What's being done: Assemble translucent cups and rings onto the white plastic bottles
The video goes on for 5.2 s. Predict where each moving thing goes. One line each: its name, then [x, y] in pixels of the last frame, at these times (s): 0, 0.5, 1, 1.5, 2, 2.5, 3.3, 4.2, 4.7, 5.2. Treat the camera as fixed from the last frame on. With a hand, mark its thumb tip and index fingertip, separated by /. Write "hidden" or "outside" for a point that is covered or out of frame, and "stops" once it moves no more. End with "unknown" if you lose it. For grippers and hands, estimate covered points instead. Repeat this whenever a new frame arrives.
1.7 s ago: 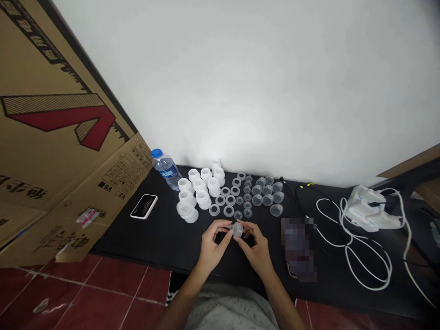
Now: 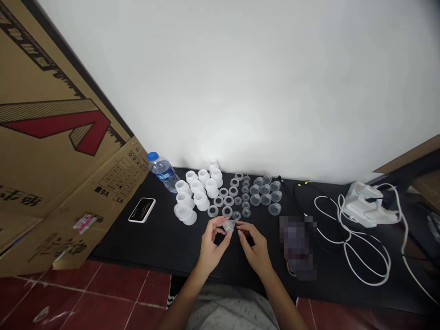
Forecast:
translucent ring with nipple: [229, 225] [223, 231] [223, 229] [223, 229] [225, 227] [228, 228] hidden [230, 232] [235, 234] [233, 240]
translucent cup cap: [274, 209] [274, 209] [274, 209] [262, 216] [255, 222] [258, 220] stops
white plastic bottle: [201, 201] [201, 201] [201, 201] [201, 201] [201, 201] [201, 201] [201, 201] [245, 204] [228, 213] [219, 223]
left hand: [230, 232]/[226, 219] [221, 227]/[225, 221] [229, 232]/[220, 221] [229, 230]/[225, 223] [225, 227]/[227, 221] [231, 231]/[230, 220] [234, 240]/[235, 224] [232, 237]/[227, 218] [233, 241]/[228, 222] [211, 225]/[204, 210]
right hand: [241, 232]/[237, 228] [249, 226]/[249, 217] unknown

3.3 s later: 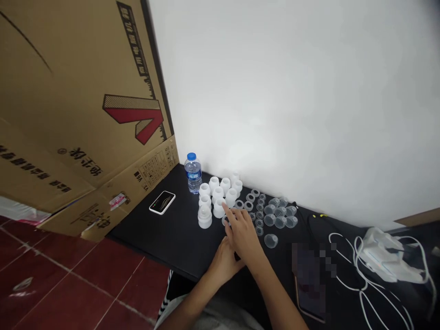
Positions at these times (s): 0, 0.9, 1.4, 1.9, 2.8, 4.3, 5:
translucent ring with nipple: hidden [244, 246] [249, 249] [247, 254] [253, 244] stops
white plastic bottle: [219, 208] [260, 221] [243, 225] [233, 234] [230, 235] stops
left hand: [245, 255]/[248, 239] [245, 251]/[243, 230] [246, 256]/[242, 235] [229, 234]/[221, 217] [228, 233]/[220, 219] [232, 235]/[224, 224] [231, 234]/[223, 223]
right hand: [227, 221]/[219, 205] [256, 251]/[264, 239] [246, 256]/[258, 234] [244, 262]/[251, 240] [252, 253]/[255, 240] [251, 253]/[253, 241] [248, 253]/[251, 242]

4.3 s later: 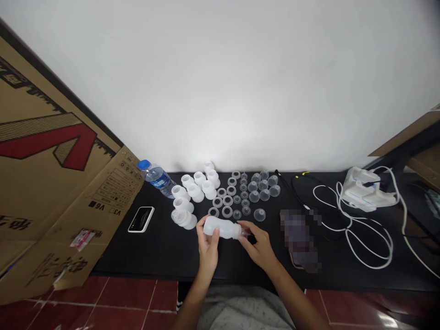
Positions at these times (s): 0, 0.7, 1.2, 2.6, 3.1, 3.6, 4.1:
left hand: [215, 227]/[208, 218] [214, 227]/[207, 217] [214, 227]/[208, 217] [216, 228]/[210, 221] [219, 227]/[216, 227] stops
right hand: [238, 237]/[237, 224] [236, 238]/[236, 227] [235, 238]/[236, 225] [234, 241]/[236, 228] [233, 242]/[233, 228] [232, 245]/[234, 229] [235, 243]/[237, 228]

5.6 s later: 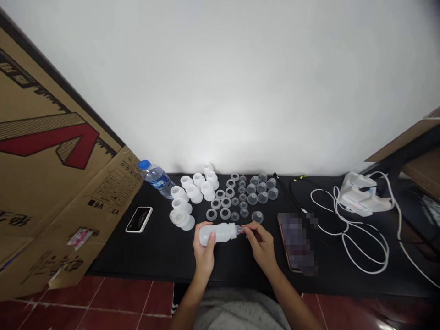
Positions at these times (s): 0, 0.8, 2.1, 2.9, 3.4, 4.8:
translucent cup cap: [257, 217] [257, 217] [257, 217] [250, 222] [243, 225] [242, 224]
left hand: [212, 231]/[210, 226] [213, 230]/[211, 227] [215, 229]/[212, 224] [216, 229]/[210, 223] [220, 231]/[215, 225] [221, 232]/[217, 227]
right hand: [246, 228]/[242, 230] [250, 226]/[246, 230] [250, 227]/[246, 224] [259, 218]/[257, 216] [250, 222]/[249, 219] [248, 227]/[247, 224]

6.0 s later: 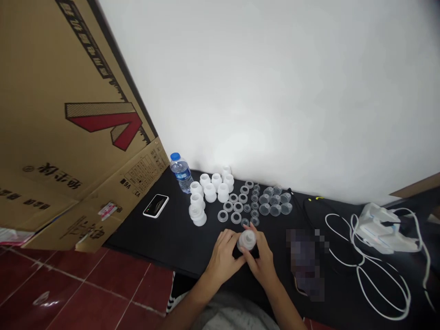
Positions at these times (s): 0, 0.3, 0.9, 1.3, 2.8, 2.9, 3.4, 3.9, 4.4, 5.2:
translucent ring with nipple: [248, 240] [235, 237] [203, 216] [198, 214] stops
translucent cup cap: [249, 238] [235, 235] [202, 214] [197, 212] stops
white plastic bottle: [245, 244] [232, 240] [204, 220] [200, 218] stops
translucent ring: [236, 217] [236, 217] [236, 217] [236, 217] [235, 221] [235, 222] [239, 225] stops
left hand: [242, 249]/[245, 239] [234, 244]/[233, 234] [208, 226]/[202, 221] [204, 228]/[195, 221] [234, 230]/[235, 226] [234, 231]/[235, 227] [237, 233]/[240, 228] [238, 233]/[241, 229] [233, 230]/[235, 226] [235, 233]/[240, 225]
right hand: [243, 247]/[250, 226] [244, 245]/[242, 235] [254, 236]/[248, 240] [253, 236]/[249, 241] [246, 230]/[245, 225] [246, 230]/[245, 226] [247, 232]/[246, 228] [247, 234]/[247, 226] [245, 236]/[244, 225] [242, 237]/[244, 224]

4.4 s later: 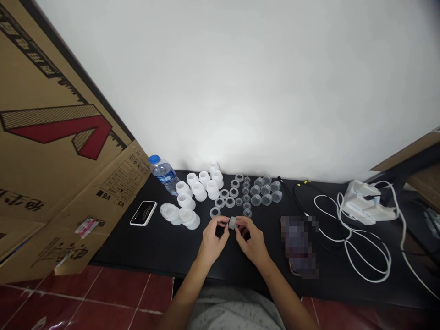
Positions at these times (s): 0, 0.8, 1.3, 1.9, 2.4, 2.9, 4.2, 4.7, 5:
white plastic bottle: [186, 202] [186, 202] [186, 202] [186, 202] [186, 202] [186, 202] [187, 202] [218, 223] [226, 226]
left hand: [225, 226]/[228, 221] [228, 228]/[233, 220] [233, 231]/[233, 219] [233, 232]/[232, 221] [234, 233]/[234, 220] [233, 231]/[232, 224] [189, 196]/[183, 199] [213, 220]/[209, 215] [226, 230]/[227, 212]
right hand: [238, 230]/[236, 219] [236, 231]/[236, 218] [234, 235]/[238, 220] [229, 248]/[234, 221] [231, 242]/[234, 219] [241, 226]/[238, 221] [233, 231]/[231, 223] [239, 227]/[237, 222] [238, 227]/[236, 223]

